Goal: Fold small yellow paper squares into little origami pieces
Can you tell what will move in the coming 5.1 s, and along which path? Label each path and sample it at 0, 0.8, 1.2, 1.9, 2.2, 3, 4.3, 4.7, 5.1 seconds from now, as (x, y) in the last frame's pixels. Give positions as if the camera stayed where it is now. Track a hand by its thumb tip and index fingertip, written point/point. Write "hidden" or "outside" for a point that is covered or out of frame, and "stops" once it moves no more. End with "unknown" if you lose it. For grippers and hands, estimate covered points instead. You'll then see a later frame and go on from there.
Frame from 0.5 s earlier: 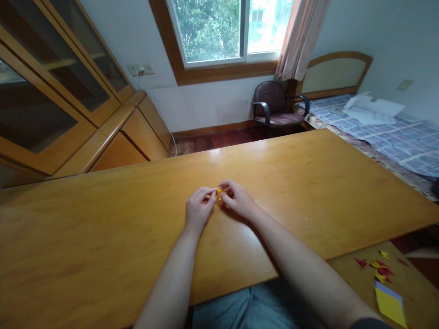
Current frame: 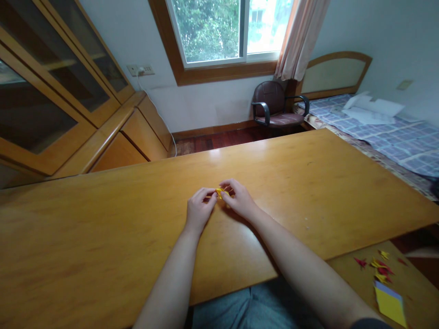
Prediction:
left hand: (216, 194)/(218, 193) (211, 191)/(211, 190) (211, 190)/(211, 189) (212, 191)/(210, 189) (214, 193)/(214, 191) (210, 191)/(208, 188) (217, 195)/(214, 193) stops

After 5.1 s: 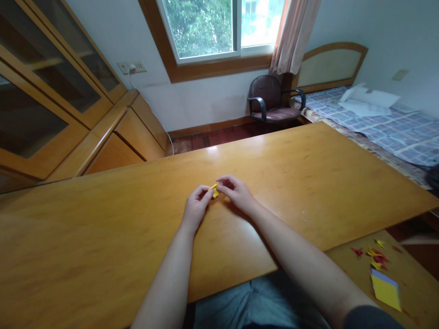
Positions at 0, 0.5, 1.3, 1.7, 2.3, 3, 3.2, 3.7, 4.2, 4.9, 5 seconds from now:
right hand: (218, 188)/(216, 183) (217, 189)/(217, 182) (214, 196)/(214, 185) (215, 196)/(216, 186) (218, 189)/(221, 181) (221, 185)/(223, 182) (220, 188)/(219, 182) (223, 187)/(222, 184) (224, 184)/(226, 180) (222, 186)/(224, 182) (222, 187)/(224, 183)

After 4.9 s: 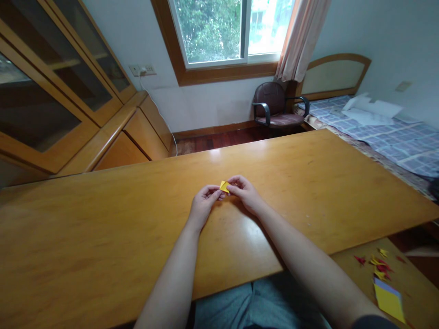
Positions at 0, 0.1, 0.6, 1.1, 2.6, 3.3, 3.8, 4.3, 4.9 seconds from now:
right hand: (227, 187)/(229, 184) (227, 188)/(229, 184) (225, 188)/(226, 185) (227, 188)/(229, 189) (227, 190)/(226, 193) (228, 188)/(229, 190) (225, 194)/(222, 195) (225, 194)/(222, 194) (223, 196)/(221, 199)

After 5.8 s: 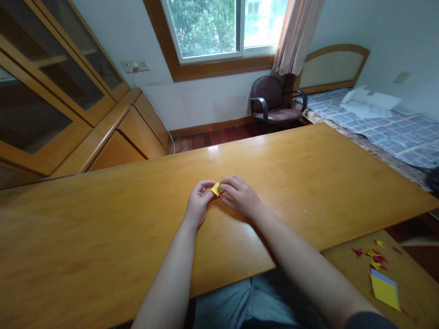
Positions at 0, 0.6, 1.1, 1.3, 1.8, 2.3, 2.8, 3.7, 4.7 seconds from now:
right hand: (221, 194)/(217, 192) (224, 189)/(219, 188) (223, 191)/(219, 189) (224, 189)/(220, 188) (222, 189)/(221, 189) (222, 188)/(223, 190) (221, 191)/(221, 192) (221, 191)/(222, 194) (224, 185)/(226, 190)

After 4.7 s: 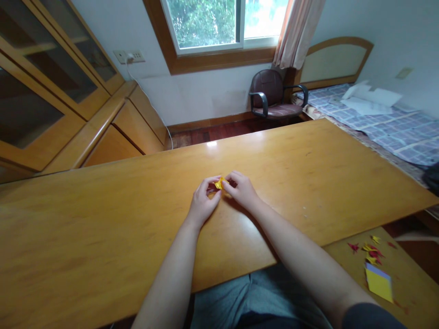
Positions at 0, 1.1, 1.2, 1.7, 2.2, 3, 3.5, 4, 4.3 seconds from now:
left hand: (221, 192)/(220, 182) (219, 187)/(217, 179) (219, 188)/(218, 183) (217, 186)/(214, 184) (216, 184)/(213, 183) (218, 190)/(217, 185) (218, 190)/(218, 185) (216, 187)/(214, 184) (215, 184)/(212, 183)
right hand: (223, 182)/(225, 186) (222, 183)/(225, 173) (221, 184)/(224, 175) (221, 183)/(222, 181) (222, 184)/(222, 177) (220, 185)/(222, 185) (221, 186)/(221, 186) (221, 185)/(219, 182) (222, 184)/(221, 180)

